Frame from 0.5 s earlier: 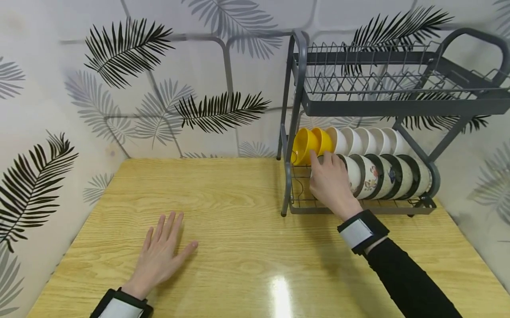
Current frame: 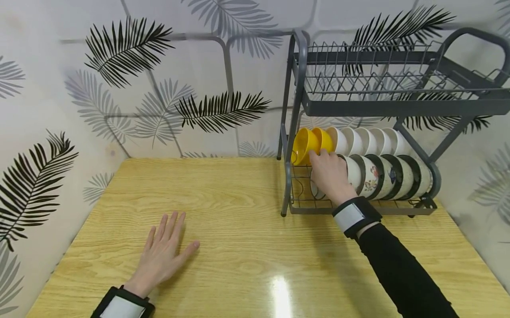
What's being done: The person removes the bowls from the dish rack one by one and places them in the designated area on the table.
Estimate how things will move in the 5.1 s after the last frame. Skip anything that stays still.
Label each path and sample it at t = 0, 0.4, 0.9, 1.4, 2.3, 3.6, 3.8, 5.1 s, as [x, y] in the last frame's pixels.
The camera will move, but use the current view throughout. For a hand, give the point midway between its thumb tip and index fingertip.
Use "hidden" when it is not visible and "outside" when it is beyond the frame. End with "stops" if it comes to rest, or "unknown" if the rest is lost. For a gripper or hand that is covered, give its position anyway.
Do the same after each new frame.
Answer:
pale green-white bowl with dark rim: [323, 178] [322, 177] [318, 169] [319, 174] [275, 214] [227, 200] [223, 195] [219, 183]
left hand: [199, 222] [199, 220] [210, 212] [227, 205] [262, 198] [221, 191] [217, 188] [214, 182]
right hand: [310, 162] [311, 161] [314, 155] [328, 155] unknown

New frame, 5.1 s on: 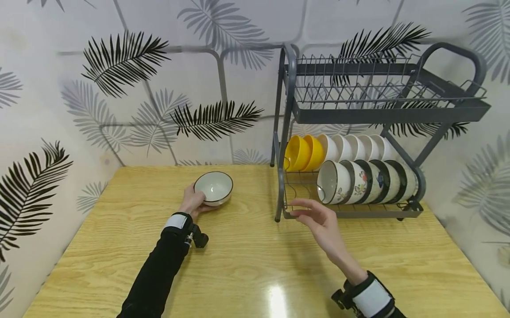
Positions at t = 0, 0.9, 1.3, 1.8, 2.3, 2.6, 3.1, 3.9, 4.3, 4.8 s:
white floral bowl with dark rim: [334, 182] [334, 182] [330, 182] [329, 183] [329, 183] [328, 183] [326, 181] [326, 180] [318, 194] [286, 215]
left hand: [208, 188] [204, 184] [213, 187] [227, 191] [226, 190] [225, 189] [225, 188] [224, 189] [237, 193] [272, 230]
right hand: [294, 205] [323, 179] [320, 174] [317, 169] [318, 167] [318, 167] [321, 166] [329, 166] [328, 176] [290, 191]

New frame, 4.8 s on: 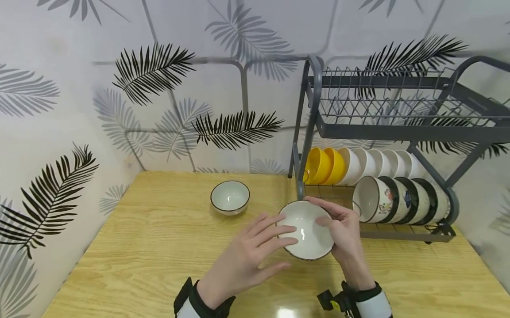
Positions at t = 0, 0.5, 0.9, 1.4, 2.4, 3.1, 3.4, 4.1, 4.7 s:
white floral bowl with dark rim: [306, 230] [295, 240] [286, 240] [246, 215] [227, 192] stops
left hand: [292, 246] [290, 262] [281, 262] [252, 233] [239, 205] [242, 204] [243, 202] [261, 203] [263, 204]
right hand: [310, 204] [295, 211] [289, 209] [288, 207] [289, 209] [291, 208] [292, 207] [330, 193] [357, 191]

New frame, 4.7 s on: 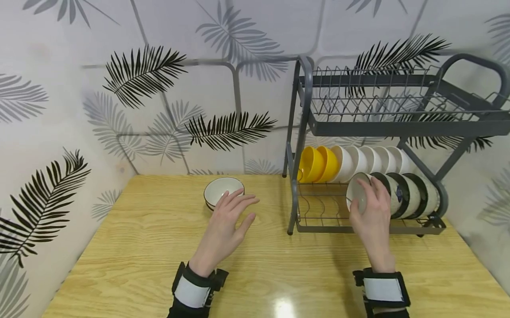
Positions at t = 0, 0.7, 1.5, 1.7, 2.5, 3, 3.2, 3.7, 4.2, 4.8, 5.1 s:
white bowl with colorful flower pattern: [363, 195] [362, 195] [361, 195] [361, 194] [358, 189] [356, 191] [351, 194] [325, 204] [304, 218] [291, 230] [288, 232]
right hand: [350, 188] [349, 183] [350, 174] [349, 174] [350, 176] [366, 177] [366, 180] [334, 188] [307, 194] [290, 201] [288, 203]

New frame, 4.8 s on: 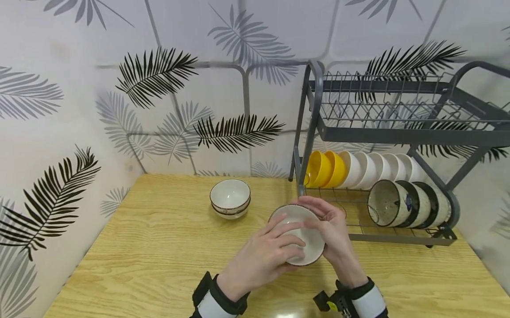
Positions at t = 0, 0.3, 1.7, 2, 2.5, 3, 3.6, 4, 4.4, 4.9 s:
white bowl with colorful flower pattern: [297, 234] [294, 236] [273, 223] [250, 210] [236, 192] [229, 190] stops
left hand: [297, 256] [296, 262] [276, 243] [259, 228] [244, 208] [238, 205] stops
right hand: [297, 205] [295, 208] [286, 202] [287, 203] [287, 206] [285, 207] [283, 209] [283, 210] [284, 209] [292, 205]

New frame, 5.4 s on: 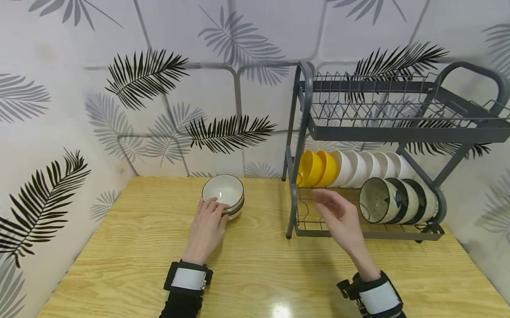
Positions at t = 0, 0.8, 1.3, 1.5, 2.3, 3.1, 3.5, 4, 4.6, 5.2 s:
grey-green patterned bowl with black rim: [380, 201] [380, 201] [377, 200] [376, 201] [376, 200] [375, 199] [373, 198] [370, 195] [363, 196] [354, 200]
left hand: [231, 207] [233, 204] [236, 200] stops
right hand: [312, 195] [354, 189] [358, 186] [362, 185] [368, 187] [362, 185] [362, 180] [361, 178] [367, 175] [356, 179]

